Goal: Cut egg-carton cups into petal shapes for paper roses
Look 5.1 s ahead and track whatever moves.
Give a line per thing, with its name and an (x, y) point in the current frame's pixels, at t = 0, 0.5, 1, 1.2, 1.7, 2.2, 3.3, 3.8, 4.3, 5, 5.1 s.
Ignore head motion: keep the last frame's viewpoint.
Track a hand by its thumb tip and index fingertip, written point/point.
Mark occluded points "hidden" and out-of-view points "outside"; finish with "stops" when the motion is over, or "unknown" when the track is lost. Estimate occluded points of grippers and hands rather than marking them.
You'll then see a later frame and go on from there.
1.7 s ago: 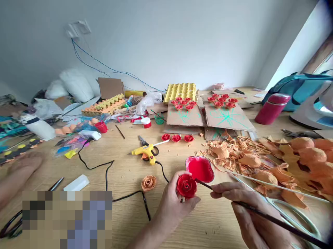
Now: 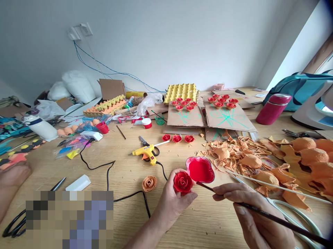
red paper rose: (183, 182) (184, 183) (184, 183) (186, 184) (187, 184) (186, 183) (187, 184) (185, 183) (185, 183) (188, 186) (188, 186)
long dark paintbrush: (251, 207) (261, 186) (250, 183) (258, 180) (254, 194) (249, 211) (243, 218) (240, 217) (242, 216) (246, 214) (247, 216)
left hand: (199, 193)/(187, 175) (201, 194)/(190, 178) (200, 194)/(190, 178) (201, 194)/(190, 178) (202, 198)/(193, 177) (201, 196)/(192, 176) (201, 200)/(197, 182) (201, 195)/(194, 179) (201, 195)/(190, 176) (202, 198)/(194, 178) (202, 197)/(193, 178)
right hand: (233, 204)/(221, 199) (228, 185)/(220, 178) (225, 185)/(217, 180) (232, 185)/(223, 179) unknown

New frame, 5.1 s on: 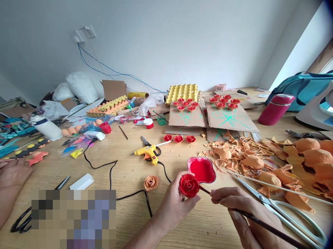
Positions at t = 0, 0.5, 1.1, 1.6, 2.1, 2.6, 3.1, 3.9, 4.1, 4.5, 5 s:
long dark paintbrush: (248, 216) (246, 217) (262, 195) (256, 188) (255, 202) (250, 218) (251, 215) (251, 217) (248, 218) (250, 217) (255, 207)
left hand: (203, 197)/(195, 178) (202, 196)/(195, 178) (199, 196)/(194, 178) (197, 196)/(194, 176) (201, 196)/(195, 177) (202, 194)/(194, 177) (202, 195)/(196, 178) (199, 193)/(194, 176) (198, 191)/(194, 176) (201, 194)/(193, 177) (199, 198)/(193, 177)
right hand: (228, 212)/(218, 207) (228, 214)/(218, 207) (230, 192)/(221, 187) (226, 188)/(219, 182) (231, 197)/(221, 193) (228, 213)/(218, 209) (229, 209)/(217, 205) (230, 211)/(220, 211) (228, 215)/(218, 213) (230, 212)/(220, 211) (237, 203)/(225, 199)

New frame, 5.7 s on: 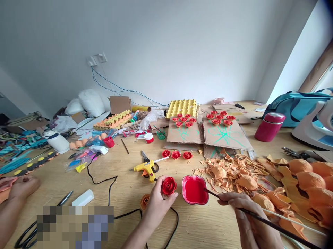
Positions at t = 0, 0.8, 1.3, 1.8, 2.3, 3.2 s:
red paper rose: (169, 186) (175, 159) (184, 162) (186, 186) (182, 188) (197, 158)
long dark paintbrush: (250, 213) (255, 207) (272, 203) (213, 186) (188, 180) hidden
left hand: (175, 191)/(170, 178) (180, 166)/(177, 157) (191, 171)/(186, 160) (196, 197)/(187, 181) (179, 198)/(181, 179) (167, 209)/(167, 221)
right hand: (237, 209)/(227, 206) (242, 205)/(234, 199) (252, 198)/(242, 194) (195, 200)/(196, 179) (180, 196)/(181, 174) (195, 161)/(195, 152)

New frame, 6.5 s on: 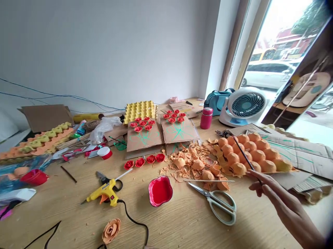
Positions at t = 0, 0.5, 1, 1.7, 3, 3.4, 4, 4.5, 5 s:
unpainted orange paper rose: (111, 230) (111, 230) (111, 230) (111, 230) (126, 227) (143, 221) (145, 224) (144, 226) (165, 222)
long dark paintbrush: (243, 155) (241, 151) (238, 158) (238, 158) hidden hidden (192, 178) (192, 171) (186, 168)
right hand: (264, 188)/(251, 173) (245, 160)/(240, 153) (248, 170)/(244, 164) (215, 209)/(212, 200) unknown

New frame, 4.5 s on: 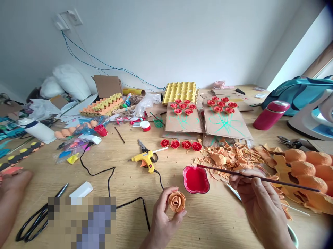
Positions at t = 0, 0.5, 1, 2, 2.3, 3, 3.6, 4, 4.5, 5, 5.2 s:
unpainted orange paper rose: (177, 201) (201, 210) (191, 202) (181, 191) (181, 190) (201, 225) (198, 222) stops
long dark paintbrush: (253, 177) (249, 171) (252, 179) (236, 180) (232, 180) (254, 176) (256, 192) (256, 195) (251, 189) (250, 203) (234, 212)
left hand: (181, 210)/(176, 191) (207, 228)/(204, 201) (197, 216)/(193, 192) (187, 197)/(180, 181) (187, 197)/(179, 182) (199, 239)/(205, 216) (197, 194)/(198, 187) (203, 184)/(203, 184) (189, 173)/(189, 176) (205, 161)/(206, 163) (228, 153)/(227, 154)
right hand: (251, 178)/(241, 174) (237, 170)/(231, 165) (231, 179)/(223, 175) (221, 183)/(213, 180) (219, 185)/(212, 182) (233, 178)/(229, 175) (226, 189)/(222, 184) (225, 192)/(222, 186) (225, 188)/(221, 183) (223, 192)/(219, 189) (216, 199)/(210, 196)

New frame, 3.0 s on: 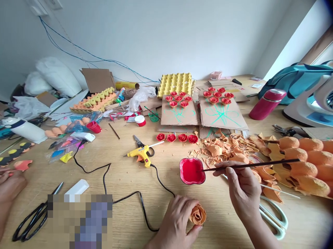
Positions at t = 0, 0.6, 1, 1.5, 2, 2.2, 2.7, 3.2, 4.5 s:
unpainted orange paper rose: (197, 214) (194, 211) (194, 211) (194, 211) (194, 211) (194, 211) (194, 211) (194, 211) (185, 200)
long dark paintbrush: (248, 165) (249, 180) (250, 183) (245, 178) (243, 190) (226, 200) (227, 197) (241, 178) (236, 179)
left hand: (195, 227)/(201, 205) (193, 186)/(194, 178) (199, 176)/(198, 176) (184, 165)/(185, 169) (201, 153)/(201, 155) (224, 144)/(222, 146) (235, 140)/(237, 141) (192, 170)/(194, 178) (188, 209)/(186, 188)
right hand: (227, 168)/(223, 166) (221, 180)/(217, 174) (220, 182)/(216, 176) (220, 178)/(216, 173) (218, 183)/(213, 180) (211, 189)/(205, 187) (213, 184)/(207, 182) (221, 177)/(215, 173) (213, 183)/(208, 180)

